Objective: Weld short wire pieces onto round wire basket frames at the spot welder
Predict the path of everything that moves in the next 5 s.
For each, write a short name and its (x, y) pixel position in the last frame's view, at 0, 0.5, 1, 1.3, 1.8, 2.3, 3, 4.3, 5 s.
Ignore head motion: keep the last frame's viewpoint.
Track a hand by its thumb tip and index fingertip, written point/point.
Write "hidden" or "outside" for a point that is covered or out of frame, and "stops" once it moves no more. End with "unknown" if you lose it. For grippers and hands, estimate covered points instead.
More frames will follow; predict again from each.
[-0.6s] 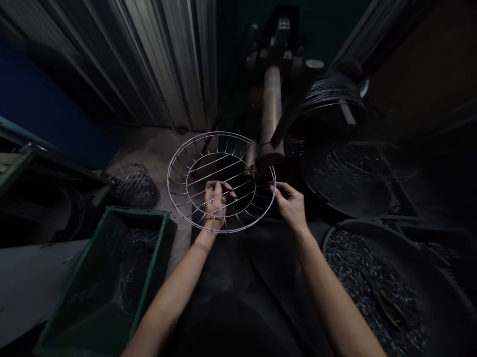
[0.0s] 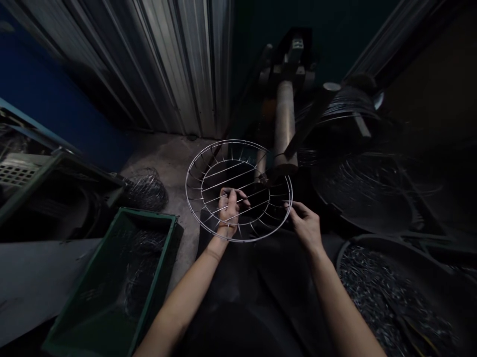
round wire basket frame: (238, 190) (238, 192) (239, 205) (239, 203) (238, 198) (240, 199) (236, 196) (237, 186) (236, 185)
left hand: (237, 189)/(235, 193) (234, 182)/(246, 184) (251, 194)/(254, 189) (248, 191)/(250, 184) (245, 186)/(246, 180) (246, 186)/(246, 181) (243, 182)/(241, 177) (237, 169)/(249, 172) (234, 168)/(245, 168)
right hand: (286, 204)/(283, 202) (285, 198)/(288, 197) (284, 188)/(284, 188) (284, 192)/(284, 188) (278, 181)/(278, 180) (286, 191)/(287, 189) (285, 192)/(285, 191) (281, 197)/(283, 196) (278, 184)/(279, 185)

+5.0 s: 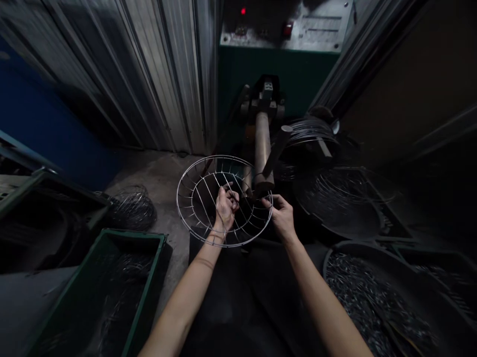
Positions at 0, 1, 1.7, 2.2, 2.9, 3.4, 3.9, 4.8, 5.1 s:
left hand: (222, 185)/(232, 184) (233, 194)/(229, 190) (231, 192)/(224, 192) (227, 189)/(222, 190) (230, 190)/(223, 190) (227, 190)/(222, 190) (227, 183)/(222, 184) (224, 180)/(219, 182) (222, 181)/(217, 183)
right hand: (261, 198)/(263, 199) (264, 199)/(266, 198) (264, 200)/(266, 199) (264, 202)/(265, 201) (287, 247)/(289, 245) (283, 220)/(280, 218) (273, 208)/(272, 208) (266, 206)/(265, 206) (268, 208)/(268, 208)

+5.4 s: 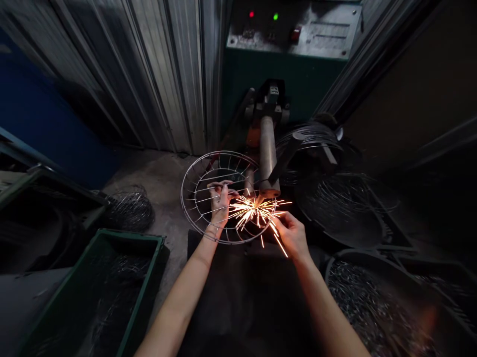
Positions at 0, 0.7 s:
right hand: (270, 214)/(270, 214) (307, 269)/(306, 268)

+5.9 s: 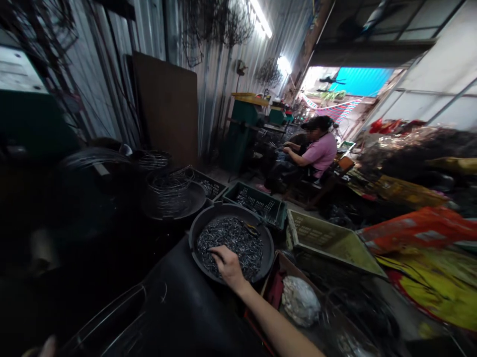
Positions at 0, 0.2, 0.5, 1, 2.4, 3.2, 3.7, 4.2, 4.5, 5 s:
wire basket frame with few spokes: hidden hidden (110, 339) (110, 332) (43, 312) (61, 299) (84, 293) (106, 288) (119, 285) (97, 297)
short wire piece: (209, 250) (187, 278) (167, 301) (119, 320) (40, 294) hidden hidden hidden hidden hidden
right hand: (213, 254)/(207, 251) (196, 277)/(191, 277) (173, 304)/(175, 291) (129, 326)/(115, 323) (63, 298)/(32, 314) (124, 275)/(111, 270) (223, 261)/(224, 259) (221, 254)/(221, 252) (223, 248)/(222, 245) (105, 294)/(94, 291)

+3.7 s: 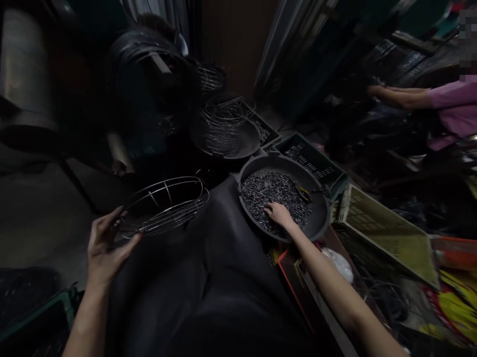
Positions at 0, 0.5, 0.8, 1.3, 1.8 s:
wire basket frame with few spokes: (151, 200) (169, 202) (180, 203) (164, 209) (144, 215)
right hand: (265, 210)/(265, 208) (264, 204)/(263, 201) (271, 200)/(269, 196) (173, 209)/(162, 203) (156, 207)/(140, 212)

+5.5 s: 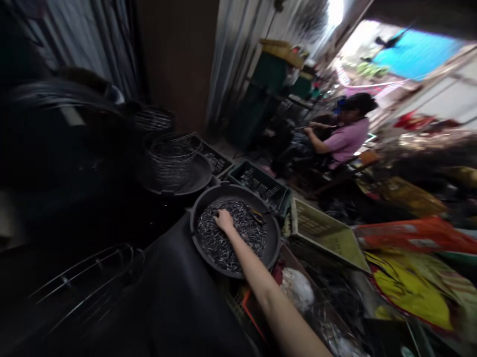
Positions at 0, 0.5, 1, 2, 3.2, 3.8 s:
wire basket frame with few spokes: hidden hidden (54, 313) (40, 326) (21, 285) hidden
right hand: (217, 215)/(220, 210) (230, 211)/(228, 208) (178, 268)/(178, 265) (59, 312)/(25, 318) (31, 286)/(8, 296) (225, 227)/(226, 224)

